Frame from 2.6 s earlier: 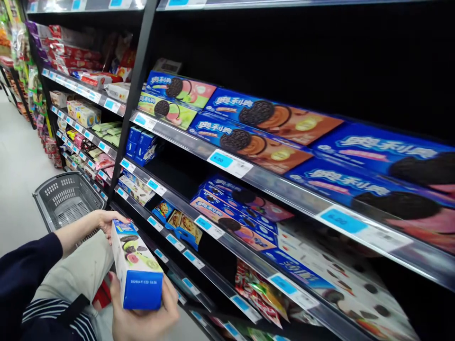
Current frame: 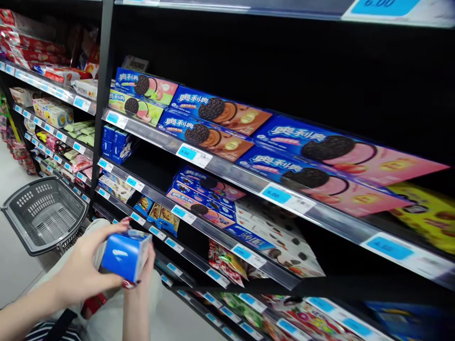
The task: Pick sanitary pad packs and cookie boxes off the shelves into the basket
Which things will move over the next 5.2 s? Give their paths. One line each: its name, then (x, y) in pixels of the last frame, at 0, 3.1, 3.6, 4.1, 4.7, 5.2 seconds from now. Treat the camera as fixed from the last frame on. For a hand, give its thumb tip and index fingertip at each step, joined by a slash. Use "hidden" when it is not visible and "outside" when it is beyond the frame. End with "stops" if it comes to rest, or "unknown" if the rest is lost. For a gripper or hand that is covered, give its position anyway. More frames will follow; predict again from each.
blue and white Oreo Thins box: (128, 254) hidden (65, 235) stops
blue and white Oreo Thins box: (118, 184) (118, 184) (120, 202) (122, 231) (128, 255) (103, 264)

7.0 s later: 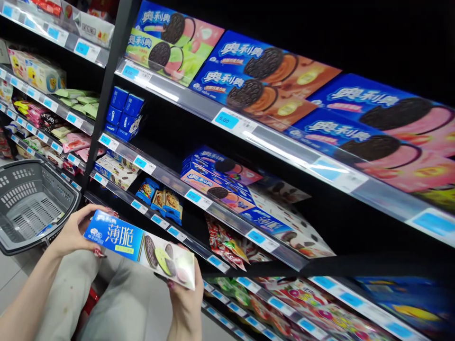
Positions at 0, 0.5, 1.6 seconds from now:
blue and white Oreo Thins box: (139, 248) (132, 236) (144, 243)
left hand: (107, 249)/(107, 214) (111, 218)/(107, 217) (106, 213)/(118, 208)
right hand: (167, 273)/(174, 246) (164, 239)/(157, 241) (166, 250)/(180, 246)

